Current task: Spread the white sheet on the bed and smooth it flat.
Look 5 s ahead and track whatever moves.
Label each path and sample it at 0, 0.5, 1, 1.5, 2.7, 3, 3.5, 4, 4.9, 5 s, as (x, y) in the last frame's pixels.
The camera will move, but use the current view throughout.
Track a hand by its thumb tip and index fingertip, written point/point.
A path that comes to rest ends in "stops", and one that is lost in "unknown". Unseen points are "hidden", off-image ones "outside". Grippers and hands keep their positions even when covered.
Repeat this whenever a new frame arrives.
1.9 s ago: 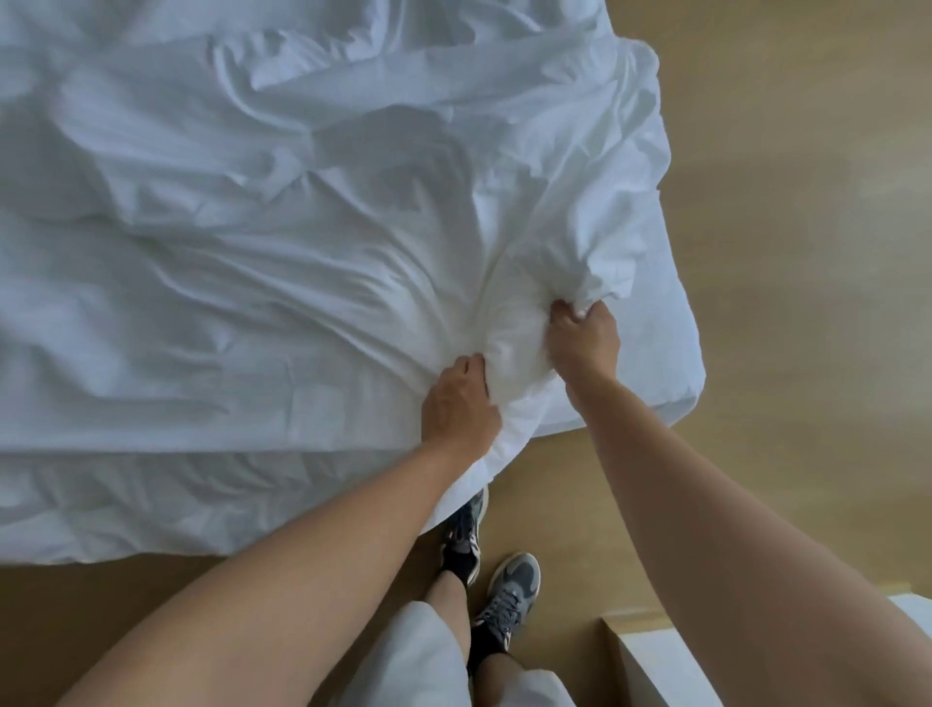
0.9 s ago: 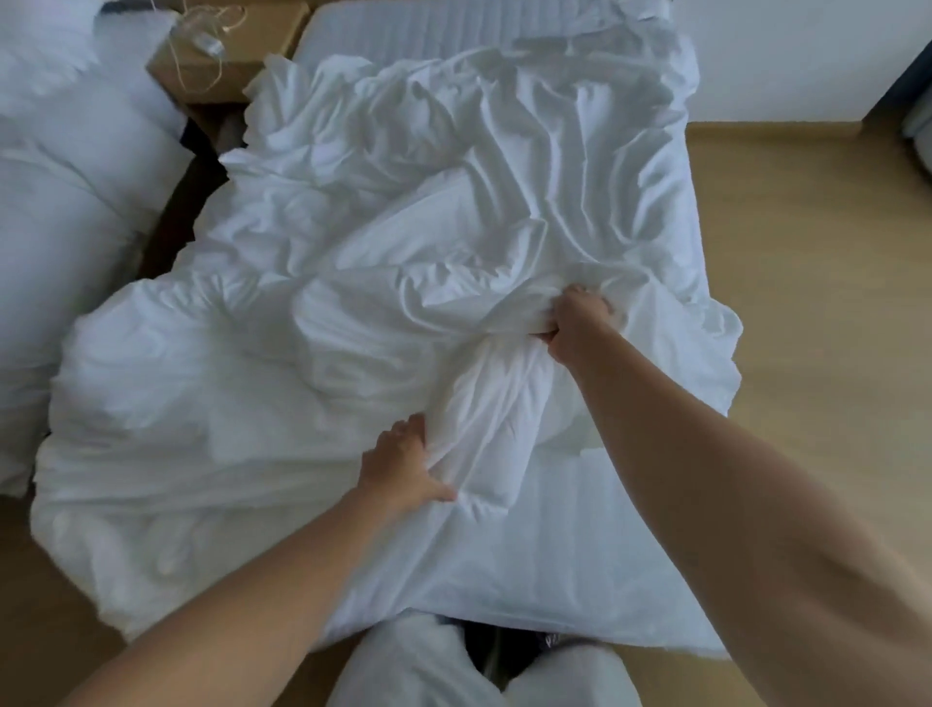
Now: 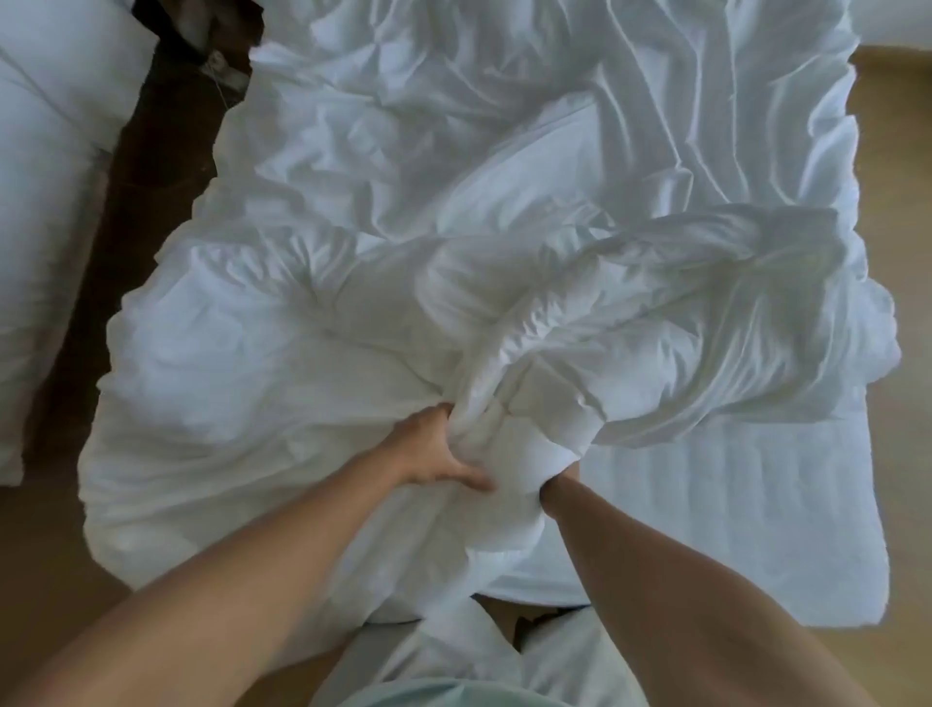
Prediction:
white duvet in its sheet cover: (451, 270) (457, 272) (465, 254) (483, 252) (401, 237) (447, 239) (551, 192) (578, 0) outside outside
left hand: (494, 494)/(462, 425) (447, 366)/(437, 344) (438, 346)/(428, 323) (518, 399)/(515, 385) (422, 381)/(350, 351) (357, 399)/(311, 339) (356, 378)/(332, 318) outside (331, 220)/(372, 193) (300, 213)/(344, 180)
right hand: (516, 430)/(533, 439) (597, 496)/(593, 490) (567, 464)/(577, 420) (525, 376)/(515, 387) (512, 318)/(590, 341) (590, 405)/(671, 385) (618, 371)/(611, 345) (733, 41)/(730, 35) (581, 287)/(570, 287) (598, 282)/(577, 280)

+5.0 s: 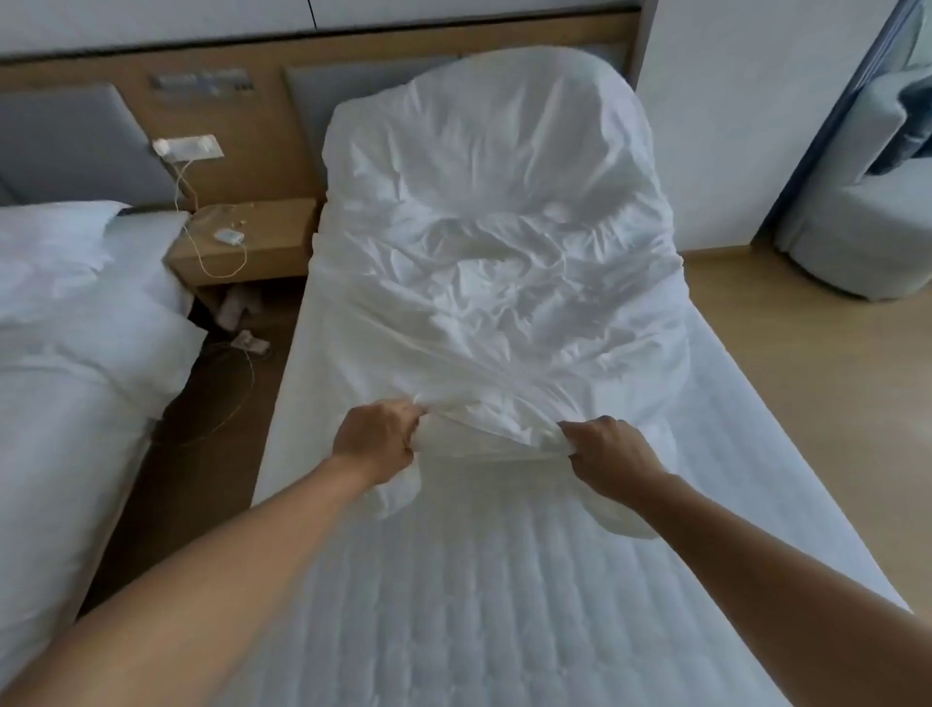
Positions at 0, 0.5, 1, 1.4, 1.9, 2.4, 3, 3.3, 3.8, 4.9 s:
white duvet in its sheet cover: (502, 270) (511, 388) (540, 483) (541, 495) (587, 505) (656, 513) (714, 505) (723, 501) (747, 488) (787, 481)
left hand: (397, 445)/(420, 420) (379, 545)/(398, 533) (552, 677)/(552, 623) (592, 694)/(579, 615) (738, 652)/(712, 610) (782, 625)/(774, 614) (853, 606)/(828, 577) (846, 565)/(841, 540) (851, 609)/(814, 550) (926, 600)/(883, 570)
right hand: (588, 450)/(575, 451) (582, 558)/(551, 541) (567, 685)/(552, 636) (660, 618)/(668, 640) (759, 698)/(775, 703) (867, 612)/(791, 601) (912, 612)/(895, 625) (914, 632)/(910, 623) outside outside/(931, 645)

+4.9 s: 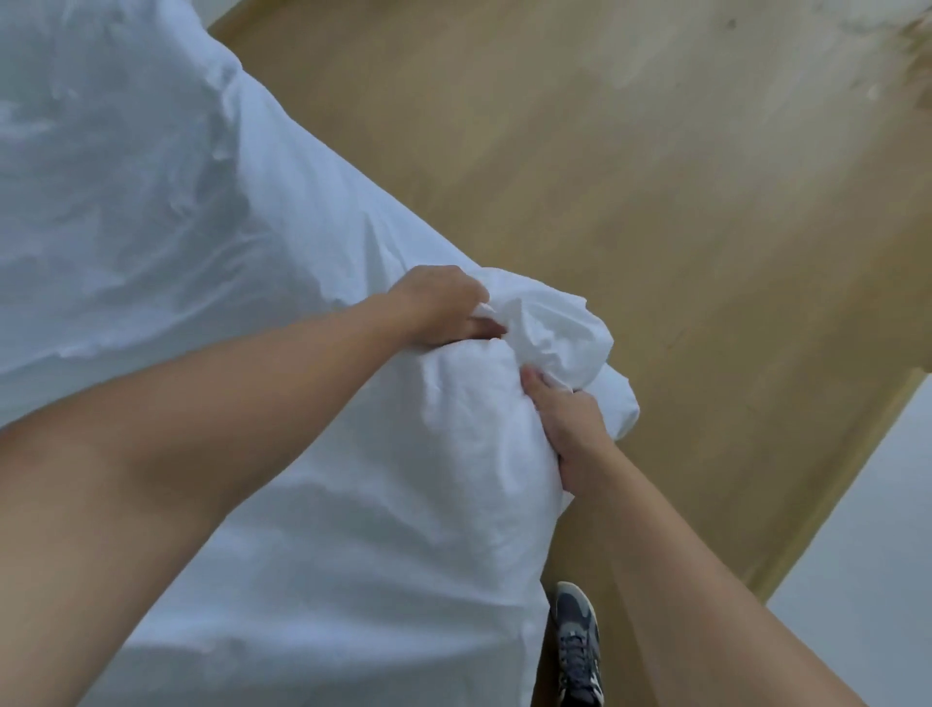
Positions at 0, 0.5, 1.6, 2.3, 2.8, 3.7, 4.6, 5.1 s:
white duvet in its sheet cover: (233, 306) (256, 319) (116, 559) outside outside outside outside outside
left hand: (504, 324)/(466, 314) (466, 358)/(400, 298) outside/(121, 706) outside outside outside outside outside
right hand: (519, 362)/(517, 384) (580, 374)/(581, 391) (236, 699)/(261, 578) outside outside outside outside outside

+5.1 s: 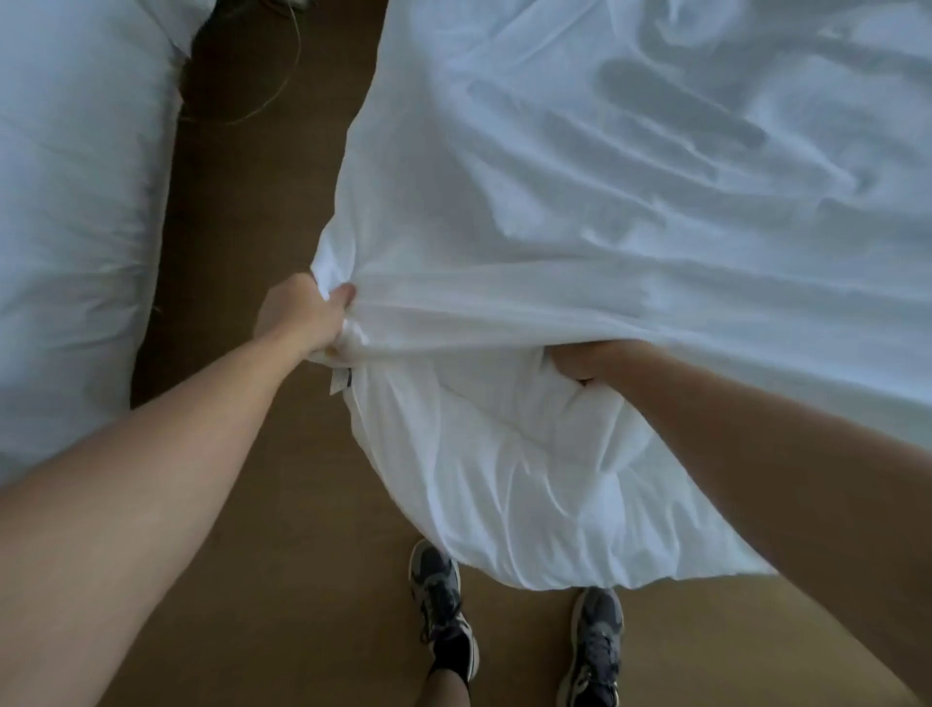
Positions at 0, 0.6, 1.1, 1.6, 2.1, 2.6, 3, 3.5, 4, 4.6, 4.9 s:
white duvet in its sheet cover: (641, 248) (609, 253) (572, 255) (575, 269) (550, 266) (522, 264) (551, 254) (560, 270) (612, 244) (589, 308) (590, 308)
left hand: (350, 281)/(319, 300) (333, 304)/(328, 330) (376, 410)/(392, 416) (333, 375)/(263, 346) (306, 345)/(304, 326) (305, 382)/(289, 341) (300, 403)/(297, 408) (298, 506)/(300, 519) (387, 332)/(382, 355) (319, 410)/(339, 432) (304, 425)/(349, 444)
right hand: (549, 363)/(562, 353) (444, 359)/(466, 352) (330, 394)/(355, 412) (338, 422)/(360, 435) (340, 416)/(359, 382) (335, 360)/(334, 367) (345, 382)/(376, 334) (365, 452)/(395, 469) (390, 462)/(431, 486) (375, 393)/(401, 422) (391, 409)/(408, 441)

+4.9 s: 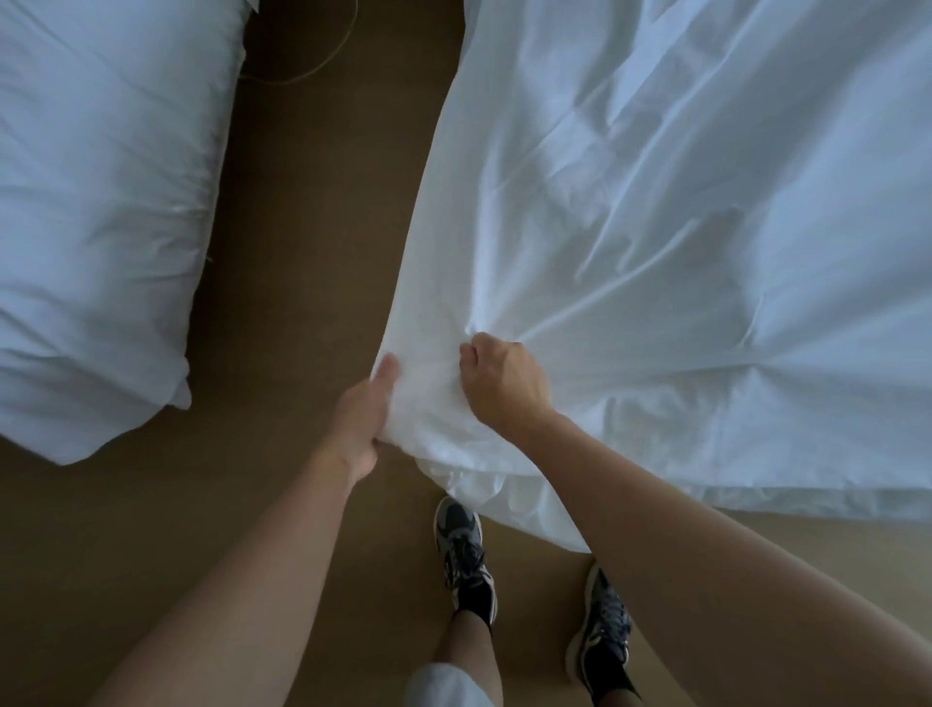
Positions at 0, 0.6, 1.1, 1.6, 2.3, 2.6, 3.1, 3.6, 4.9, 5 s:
white duvet in its sheet cover: (670, 255) (629, 273) (617, 277) (603, 271) (599, 273) (606, 256) (592, 246) (581, 247) (620, 234) (630, 237)
left hand: (387, 350)/(420, 375) (344, 365)/(339, 368) (457, 450)/(454, 412) (396, 403)/(405, 411) (394, 400)/(403, 410) (393, 400)/(402, 402) (396, 380)/(394, 396) (383, 393)/(390, 388) (462, 329)/(443, 314) (499, 337)/(460, 328)
right hand: (470, 340)/(484, 369) (392, 427)/(428, 380) (407, 384)/(445, 387) (450, 411)/(470, 440) (399, 366)/(429, 356) (432, 381)/(465, 393) (383, 350)/(388, 324) (432, 396)/(472, 371) (517, 427)/(525, 423) (508, 427)/(520, 425)

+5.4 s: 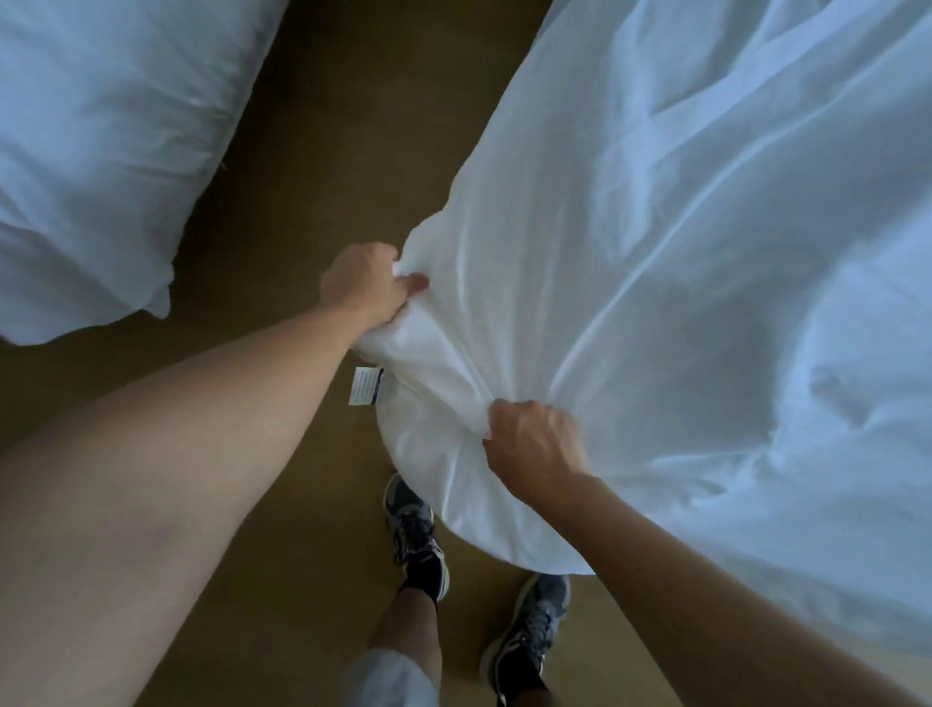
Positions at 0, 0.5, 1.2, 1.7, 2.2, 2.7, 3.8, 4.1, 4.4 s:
white duvet in its sheet cover: (699, 292) (762, 354) (845, 399) outside outside outside outside outside outside
left hand: (431, 271)/(395, 280) (375, 287)/(334, 316) (584, 575)/(671, 529) (778, 528)/(818, 450) (850, 417)/(858, 352) (922, 365)/outside outside outside outside
right hand: (495, 426)/(502, 429) (590, 513)/(596, 513) (823, 612)/(735, 583) outside outside (931, 297)/outside outside outside outside

